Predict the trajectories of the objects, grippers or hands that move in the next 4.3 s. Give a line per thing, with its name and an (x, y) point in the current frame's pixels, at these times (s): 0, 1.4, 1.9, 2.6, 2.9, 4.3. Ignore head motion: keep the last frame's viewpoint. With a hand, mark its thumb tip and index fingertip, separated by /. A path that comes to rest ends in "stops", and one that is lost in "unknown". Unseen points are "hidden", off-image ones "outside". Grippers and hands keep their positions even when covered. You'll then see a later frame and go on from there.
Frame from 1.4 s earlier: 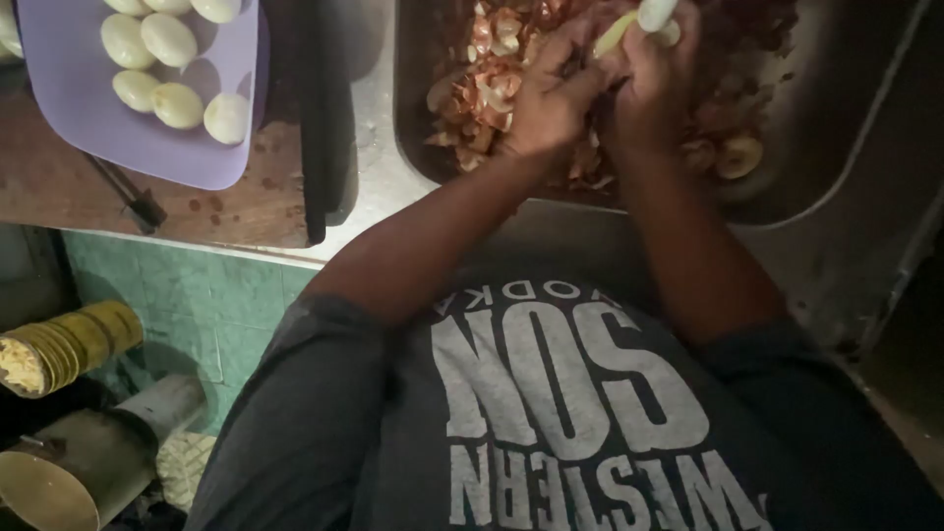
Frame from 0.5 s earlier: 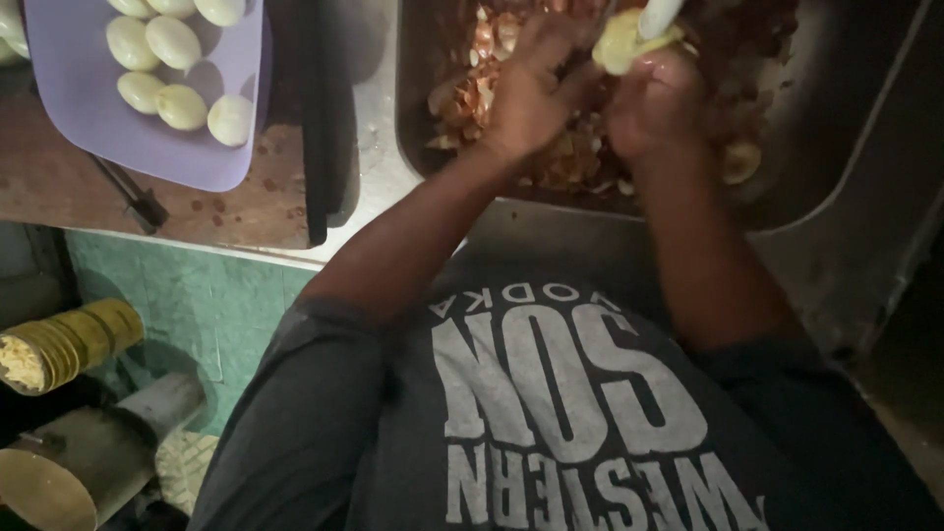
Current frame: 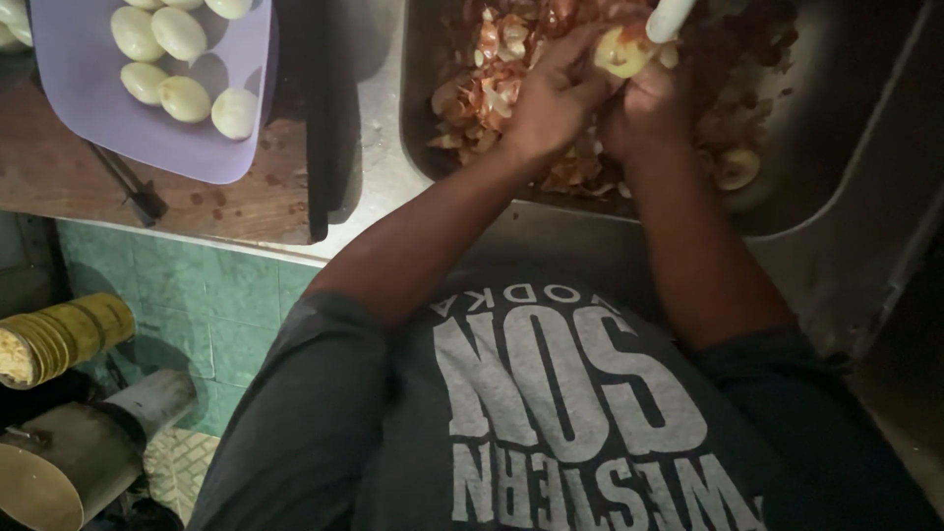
small peeled onion: (625, 50) (629, 64) (617, 53) hidden hidden (252, 66)
yellowish outer onion layer: (619, 53) (544, 29) stops
left hand: (603, 80)/(612, 28) (598, 80)/(592, 78) (618, 67)/(629, 29) outside/(295, 26) (138, 10)/(125, 53) (638, 103)/(594, 77)
right hand: (615, 47)/(620, 21) (652, 82)/(652, 25) (633, 57)/(622, 48) (709, 136)/(698, 88) (698, 96)/(694, 70) (656, 28)/(644, 37)

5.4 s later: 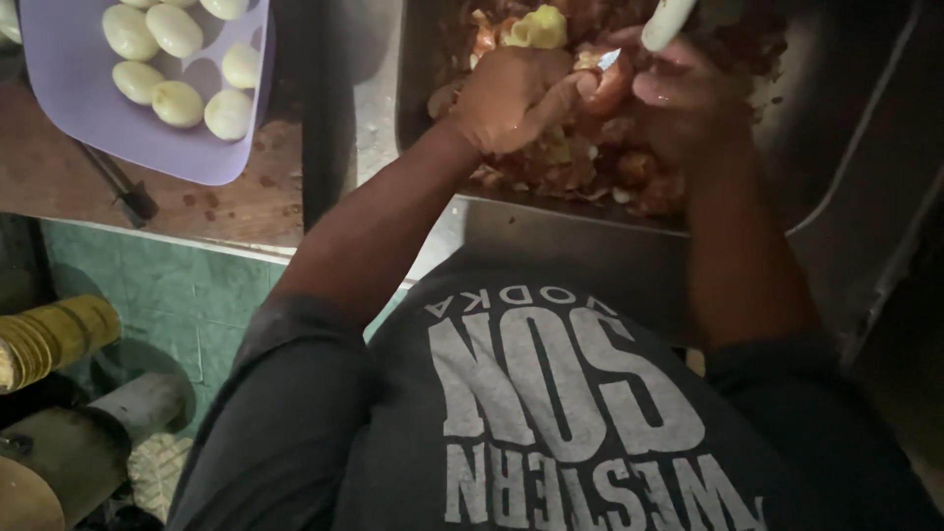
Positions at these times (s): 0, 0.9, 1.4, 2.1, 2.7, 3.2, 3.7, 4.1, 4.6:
onion with reddish skin: (605, 81) (592, 107) (627, 66) (624, 75) (624, 75) (619, 56) (619, 52) (624, 66) (614, 82)
paring knife with yellow handle: (590, 69) (576, 76) (537, 104) (608, 74) (608, 70) (610, 61) (594, 75) (583, 85) (590, 96)
left hand: (583, 85)/(553, 102) (573, 93)/(548, 105) (572, 144)/(546, 57) (625, 114)/(583, 68) (625, 110)/(581, 72) (612, 84)/(598, 98) (608, 133)/(583, 127) (600, 127)/(559, 100) (607, 111)/(584, 93)
right hand: (638, 89)/(612, 43) (618, 96)/(599, 114) (657, 61)/(630, 31) (627, 67)/(606, 51) (649, 43)/(619, 49) (653, 49)/(623, 27) (639, 52)/(620, 66) (651, 60)/(617, 29) (635, 54)/(595, 63)

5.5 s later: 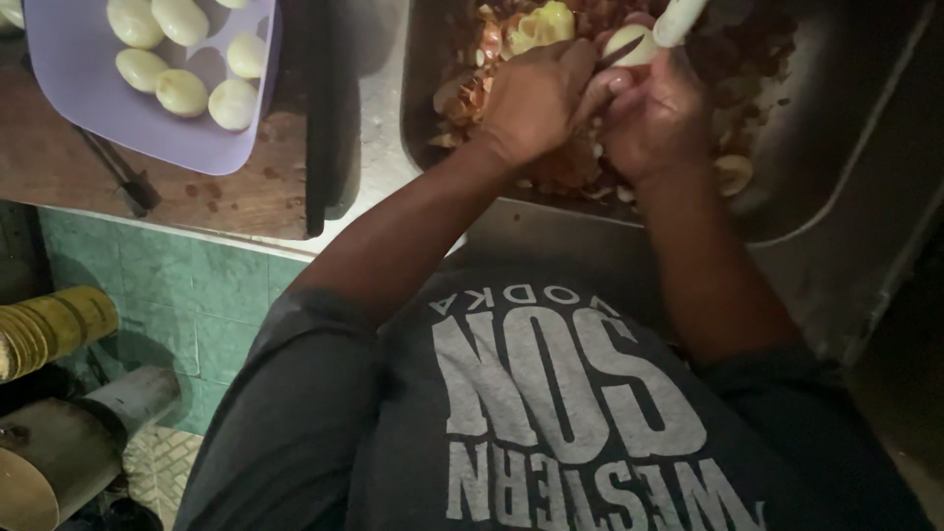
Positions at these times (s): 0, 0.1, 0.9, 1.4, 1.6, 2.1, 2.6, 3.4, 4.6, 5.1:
onion with reddish skin: (630, 49) (629, 49) (627, 61) (653, 57) (650, 63) (632, 83) (635, 58) hidden (234, 56) (234, 56)
paring knife with yellow handle: (603, 62) (613, 65) (592, 95) (579, 115) (535, 108) (606, 90) (590, 146) hidden (595, 72) (607, 55)
left hand: (617, 81)/(582, 74) (619, 78)/(589, 71) (617, 148)/(589, 136) (559, 144)/(524, 154) (557, 140)/(526, 102) (624, 107)/(614, 50) (599, 161)/(562, 155) (399, 1)/(369, 11) (607, 98)/(589, 34) (629, 96)/(630, 16)
right hand: (666, 43)/(634, 25) (665, 44)/(637, 26) (641, 68)/(631, 45) (683, 43)/(648, 45) (683, 43)/(642, 52) (658, 61)/(623, 56) (662, 36)/(628, 32) (673, 125)/(676, 130) (626, 65)/(618, 34) (686, 31)/(628, 30)

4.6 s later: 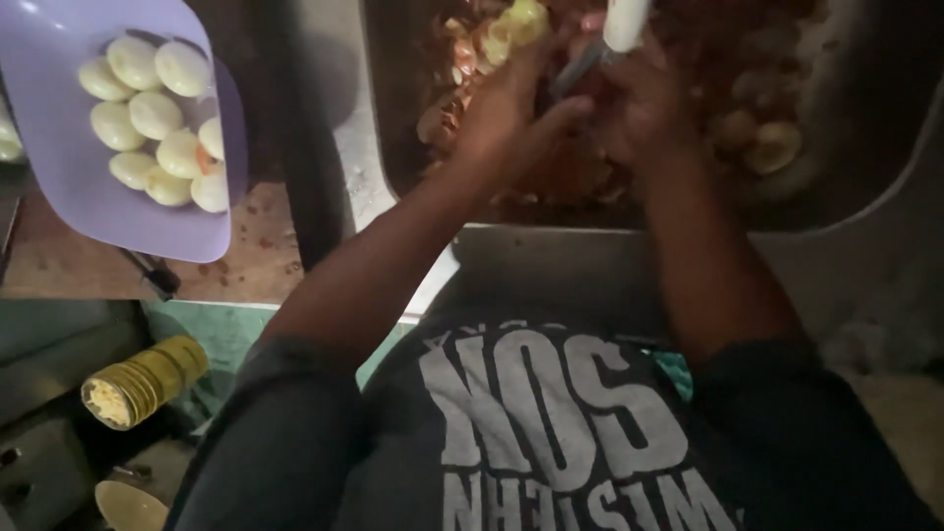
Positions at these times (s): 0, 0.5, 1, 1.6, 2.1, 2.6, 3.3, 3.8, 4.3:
large onion with brown skin: hidden hidden (628, 68) (634, 71) (629, 56) (606, 55) (611, 75) (605, 59) (612, 45)
paring knife with yellow handle: (569, 77) (578, 55) (572, 49) (614, 53) (594, 49) (569, 43) (579, 62) hidden hidden
left hand: (586, 104)/(555, 35) (613, 96)/(596, 5) (575, 59)/(564, 65) (620, 106)/(585, 62) (628, 189)/(630, 133) (587, 68)/(584, 46) (608, 110)/(554, 75) (599, 98)/(571, 70) (612, 176)/(604, 136)
right hand: (605, 60)/(590, 25) (667, 6)/(599, 20) (663, 20)/(603, 23) (661, 23)/(630, 22) (663, 5)/outside (619, 44)/(604, 9) (640, 16)/(593, 33) (643, 18)/(608, 41) (681, 7)/(622, 3)

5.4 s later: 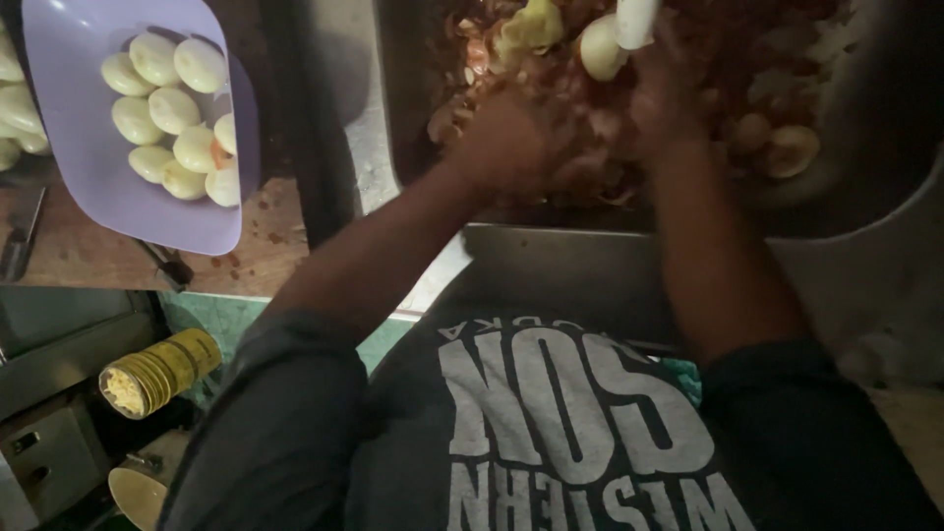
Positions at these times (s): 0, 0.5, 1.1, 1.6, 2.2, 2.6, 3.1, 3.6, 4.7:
large onion with brown skin: (603, 47) (598, 63) (599, 73) (600, 69) (594, 47) (586, 36) (593, 54) (602, 47) (593, 51)
paring knife with yellow handle: hidden (549, 65) (584, 95) (588, 98) (570, 57) (564, 47) (570, 77) hidden hidden
left hand: (599, 161)/(579, 122) (551, 96)/(535, 64) (600, 114)/(557, 97) (599, 110)/(578, 74) (577, 80)/(560, 58) (575, 77)/(542, 56) (574, 87)/(538, 86) (571, 140)/(546, 127) (588, 105)/(564, 88)
right hand: (624, 31)/(599, 25) (631, 50)/(589, 27) (615, 59)/(585, 47) (624, 58)/(582, 51) (621, 45)/(610, 26) (618, 54)/(594, 8) (590, 76)/(613, 22) (623, 37)/(600, 9) (621, 53)/(611, 23)

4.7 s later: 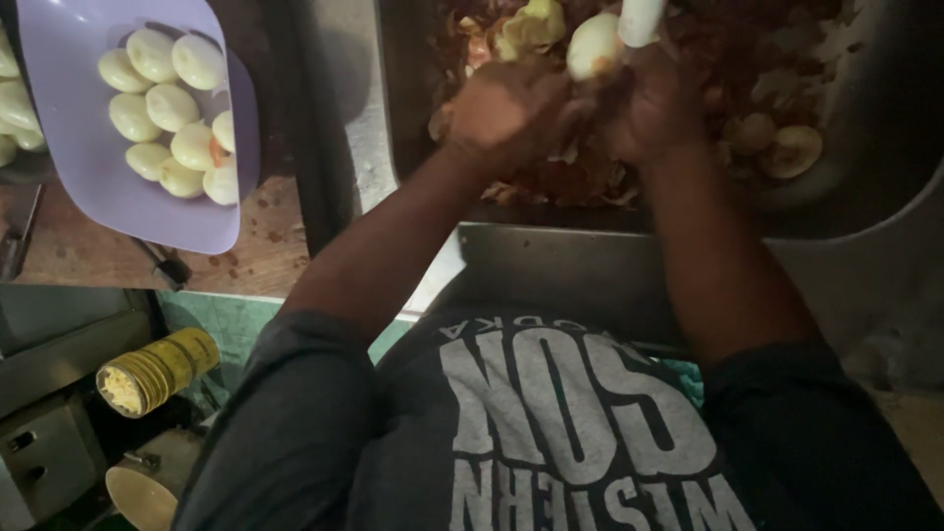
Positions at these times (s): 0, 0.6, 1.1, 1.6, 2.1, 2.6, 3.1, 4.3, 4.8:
large onion with brown skin: (597, 49) (609, 34) (604, 56) (606, 42) (595, 58) (604, 72) (608, 67) (360, 81) hidden
paring knife with yellow handle: hidden hidden (571, 50) (576, 150) (563, 91) (575, 78) hidden hidden hidden
left hand: (591, 103)/(567, 86) (573, 184)/(557, 156) (578, 75)/(567, 60) (586, 185)/(552, 131) (560, 119)/(548, 79) (597, 95)/(579, 60) (602, 181)/(587, 134) (390, 106)/(343, 38) (174, 152)/(151, 160)
right hand: (626, 51)/(615, 20) (619, 50)/outside (612, 82)/(614, 23) (606, 69)/(621, 0) (615, 48)/(597, 21) (571, 95)/(583, 43) (629, 57)/(601, 47) (667, 73)/(643, 44) (701, 86)/(713, 93)

